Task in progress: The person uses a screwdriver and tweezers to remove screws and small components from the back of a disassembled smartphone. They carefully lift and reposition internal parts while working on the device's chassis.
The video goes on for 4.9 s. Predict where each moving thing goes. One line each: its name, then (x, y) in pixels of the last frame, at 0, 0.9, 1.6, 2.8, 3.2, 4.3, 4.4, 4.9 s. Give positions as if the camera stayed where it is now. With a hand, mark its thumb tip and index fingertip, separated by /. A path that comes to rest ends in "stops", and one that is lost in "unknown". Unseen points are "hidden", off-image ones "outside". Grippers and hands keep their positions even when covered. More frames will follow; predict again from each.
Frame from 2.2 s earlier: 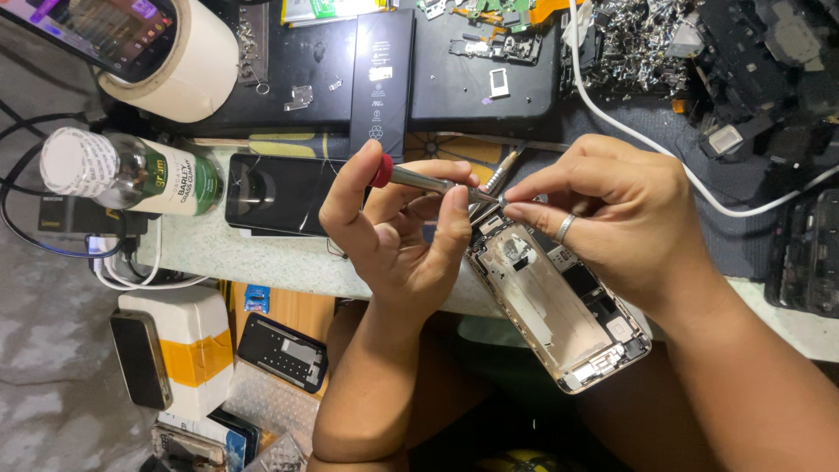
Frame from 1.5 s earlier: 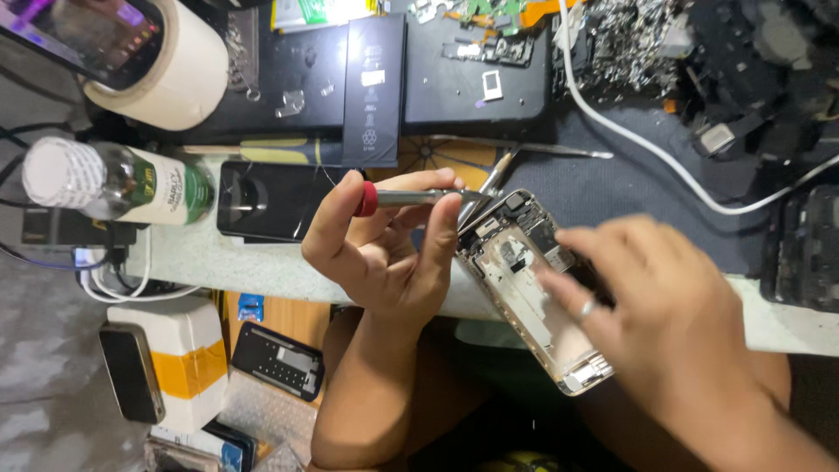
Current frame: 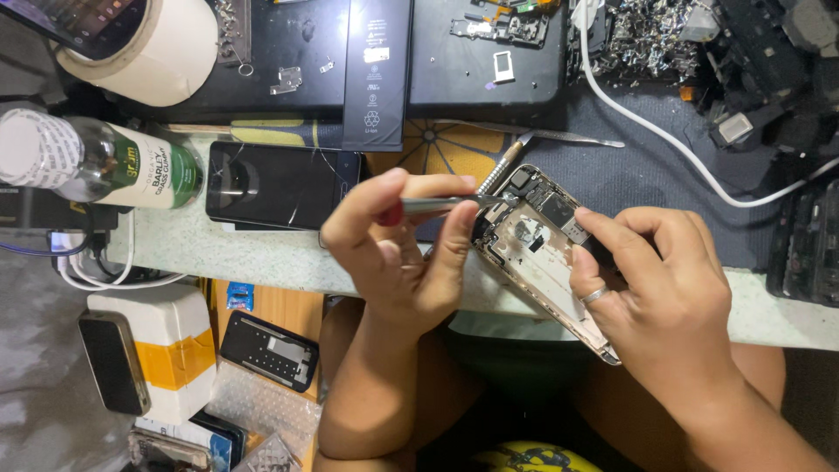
red-capped precision screwdriver: (433, 206) (441, 194) (474, 178) stops
opened gold smartphone chassis: (557, 265) (564, 271) (569, 268) (571, 268) (572, 268) (571, 270) (571, 269) (580, 263)
left hand: (468, 207)/(392, 176) (445, 215)/(439, 209) (503, 235)/(508, 193) (513, 212)/(505, 201) (511, 212)/(502, 203) (508, 213)/(503, 206) (509, 212)/(502, 205) (458, 212)/(451, 202)

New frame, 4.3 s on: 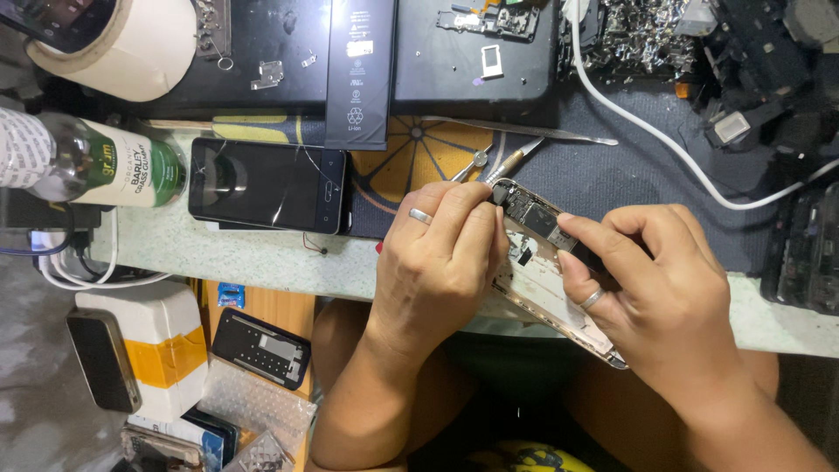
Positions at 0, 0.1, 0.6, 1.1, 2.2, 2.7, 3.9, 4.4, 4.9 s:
opened gold smartphone chassis: (561, 271) (561, 270) (570, 264) (593, 273) (593, 273) (593, 273) (596, 261) (600, 264) (600, 283)
left hand: (498, 211)/(492, 204) (499, 210)/(491, 203) (446, 211)/(438, 200) (432, 207)/(427, 202) outside outside (528, 214)/(520, 215) (524, 215)/(519, 215) (499, 258)/(508, 214)
right hand: (565, 256)/(568, 218) (566, 257)/(570, 221) (578, 258)/(573, 220) (642, 397)/(652, 375) (665, 372)/(692, 377) (663, 384)/(693, 385) (567, 241)/(585, 209) (567, 239)/(590, 208) (595, 271)/(611, 229)

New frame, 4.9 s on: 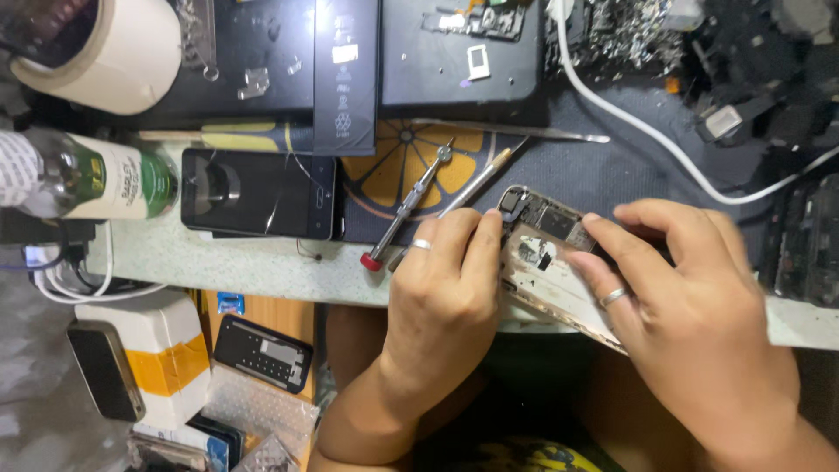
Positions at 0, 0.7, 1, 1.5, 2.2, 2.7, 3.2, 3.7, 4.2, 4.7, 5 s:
opened gold smartphone chassis: (583, 275) (576, 282) (574, 282) (572, 283) (558, 279) (584, 276) (588, 271) (587, 267) (588, 274) (589, 278) (592, 289)
left hand: (484, 253)/(490, 209) (481, 253)/(487, 209) (478, 250)/(487, 210) (498, 231)/(490, 215) (496, 224)/(488, 226) (512, 264)/(506, 235) (500, 282)/(530, 249) (543, 329)/(562, 298) (539, 329)/(563, 300) (541, 333)/(562, 303) (542, 333)/(560, 307)
right hand: (580, 263)/(594, 220) (581, 259)/(597, 226) (578, 256)/(597, 228) (577, 252)/(591, 221) (567, 269)/(525, 225) (593, 262)/(553, 199) (588, 250)/(570, 187) (589, 246)/(576, 191) (599, 247)/(573, 190) (592, 246)/(573, 176) (592, 246)/(576, 177)

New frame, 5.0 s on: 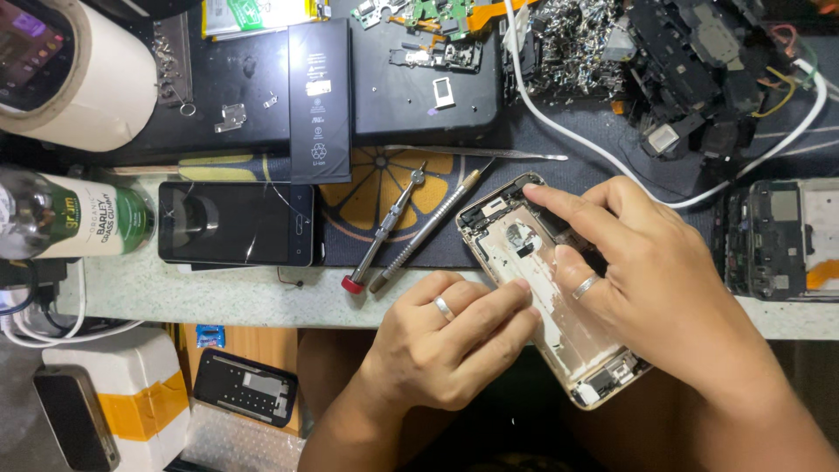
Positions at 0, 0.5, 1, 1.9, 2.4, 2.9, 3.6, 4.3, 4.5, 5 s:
metal craft knife: (427, 228) (427, 228) (427, 228) (427, 228) (439, 213) (408, 268) (419, 331) (493, 323) stops
left hand: (517, 336)/(530, 309) (518, 333)/(527, 309) (509, 342)/(526, 314) (511, 344)/(526, 311) (425, 249)/(426, 214) (409, 282)/(384, 266) (447, 281)/(450, 257) (508, 289)/(504, 257) stops

